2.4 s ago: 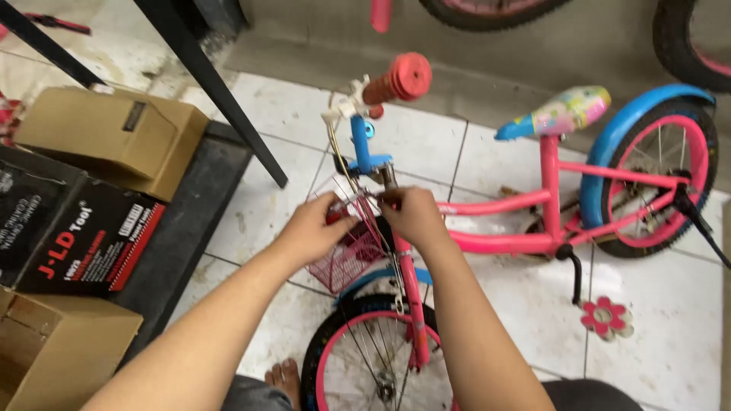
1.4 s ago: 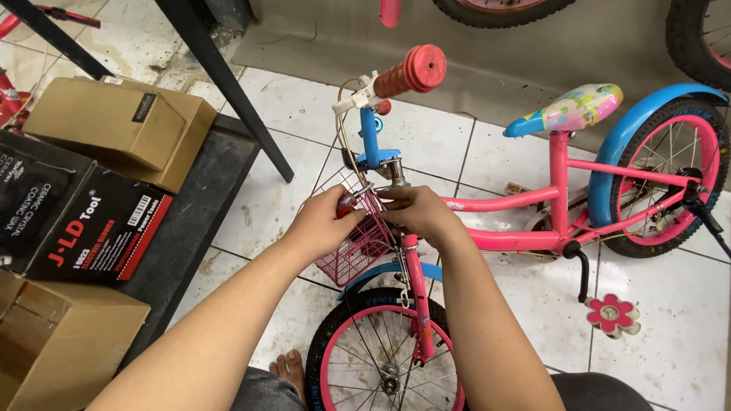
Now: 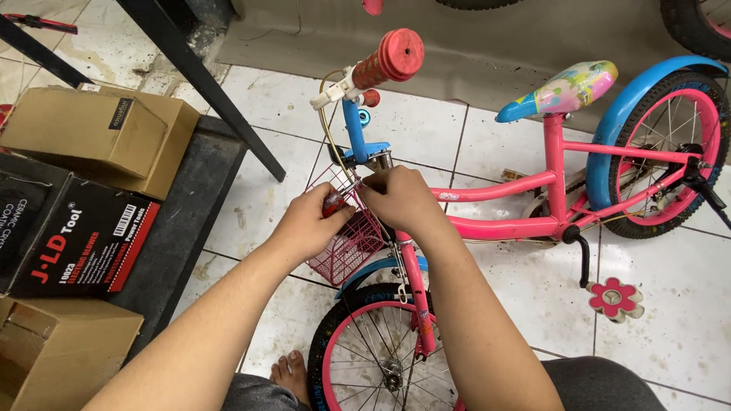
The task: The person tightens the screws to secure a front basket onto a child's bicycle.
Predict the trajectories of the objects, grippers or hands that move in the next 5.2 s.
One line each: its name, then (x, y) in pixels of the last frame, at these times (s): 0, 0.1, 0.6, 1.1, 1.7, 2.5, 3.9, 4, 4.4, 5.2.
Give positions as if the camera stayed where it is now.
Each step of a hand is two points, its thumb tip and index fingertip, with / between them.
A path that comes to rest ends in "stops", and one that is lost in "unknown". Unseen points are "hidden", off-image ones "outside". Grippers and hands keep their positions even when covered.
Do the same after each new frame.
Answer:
red-handled screwdriver: (336, 201) (336, 202) (334, 202) (335, 202) (333, 202) (335, 202) (304, 183) (295, 177) (307, 203) (341, 202)
pink wire basket: (343, 234) (343, 234) (343, 235) (346, 234) (345, 234) (342, 235) (330, 229) (330, 229) (326, 231) (343, 218)
left hand: (351, 214)/(338, 210) (351, 214)/(337, 211) (350, 212)/(337, 209) (352, 213)/(337, 211) (351, 211)/(336, 212) (351, 214)/(336, 209) (334, 192)/(323, 192) (314, 174)/(309, 182) (318, 179)/(320, 197) (347, 196)/(350, 195)
right hand: (367, 196)/(364, 188) (373, 196)/(366, 188) (384, 222)/(374, 204) (373, 204)/(370, 197) (386, 212)/(383, 198) (381, 197)/(378, 196) (390, 203)/(385, 196) (393, 198)/(388, 191) (393, 201)/(387, 195) (387, 191)/(385, 183)

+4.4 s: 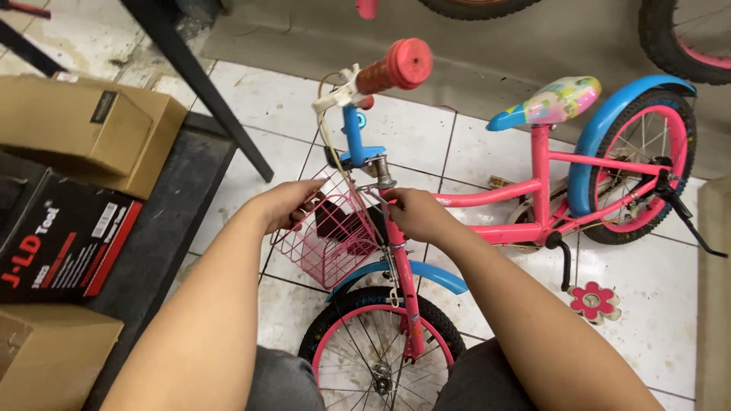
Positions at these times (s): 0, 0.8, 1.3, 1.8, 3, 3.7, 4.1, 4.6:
red-handled screwdriver: (308, 205) (341, 205) (342, 206) (340, 207) (337, 206) (336, 204) hidden hidden
pink wire basket: (327, 234) (342, 222) (344, 222) (344, 224) (341, 223) stops
left hand: (320, 181)/(321, 200) (348, 199)/(350, 198) (346, 198)/(351, 198) (345, 199)/(348, 198) (343, 198)/(344, 196) (339, 195)/(343, 194) stops

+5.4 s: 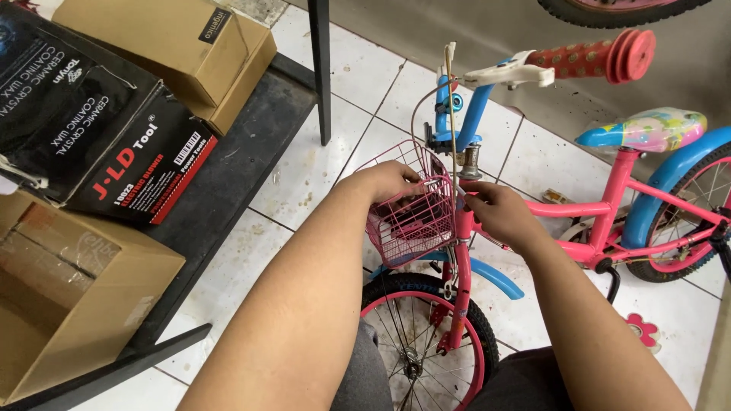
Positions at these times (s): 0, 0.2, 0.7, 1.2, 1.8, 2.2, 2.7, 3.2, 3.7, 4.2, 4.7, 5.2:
small metal wrench: hidden hidden hidden hidden hidden hidden (455, 183) (448, 203) (452, 192) (450, 189) (445, 194) (458, 188)
pink wire basket: (411, 208) (410, 209) (410, 209) (410, 208) (404, 210) (400, 214) (394, 216) stops
right hand: (472, 200)/(465, 190) (471, 199)/(465, 190) (469, 201)/(462, 192) (465, 201)/(460, 192) (466, 203)/(462, 193) (454, 199)/(454, 196) (445, 204)/(442, 196) (454, 210)/(448, 207) (456, 199)/(451, 203) (449, 200)/(436, 195) (460, 208)/(445, 196) (466, 202)/(455, 199)

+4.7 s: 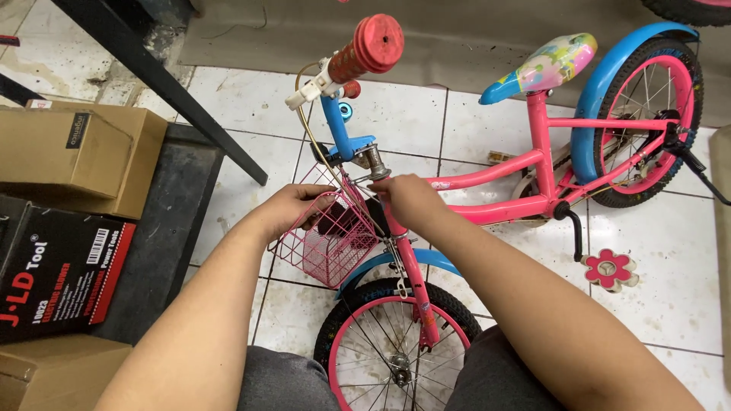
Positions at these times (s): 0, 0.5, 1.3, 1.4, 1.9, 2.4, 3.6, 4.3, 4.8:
small metal wrench: (368, 187) (370, 179) (356, 170) (351, 165) (354, 173) hidden hidden hidden hidden
right hand: (386, 196)/(371, 189) (381, 191)/(374, 190) (348, 170)/(356, 185) (341, 163)/(357, 184) (349, 172)/(356, 188) (382, 212)/(367, 201) (372, 198)/(364, 192) (394, 210)/(371, 191) (375, 194)/(369, 190)

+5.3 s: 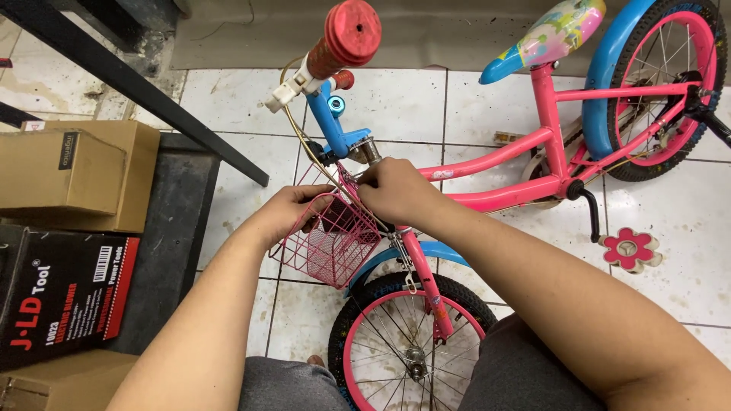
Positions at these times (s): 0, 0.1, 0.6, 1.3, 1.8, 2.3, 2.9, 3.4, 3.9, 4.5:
small metal wrench: hidden hidden hidden (374, 188) (364, 193) (375, 188) (387, 182) (361, 160) (366, 160) (362, 164)
right hand: (363, 190)/(360, 190) (359, 197)/(358, 197) (371, 218)/(367, 204) (388, 194)/(386, 197) (369, 199)/(362, 196) (371, 209)/(357, 201) (405, 191)/(398, 187) (344, 176)/(349, 179) stops

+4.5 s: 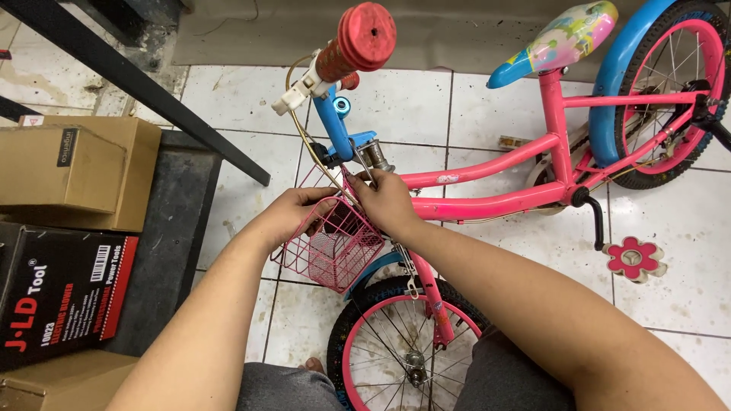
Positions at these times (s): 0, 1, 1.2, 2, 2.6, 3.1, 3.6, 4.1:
small metal wrench: (365, 167) (365, 164) (363, 164) (365, 178) (365, 154) (363, 161) (368, 152) (354, 178)

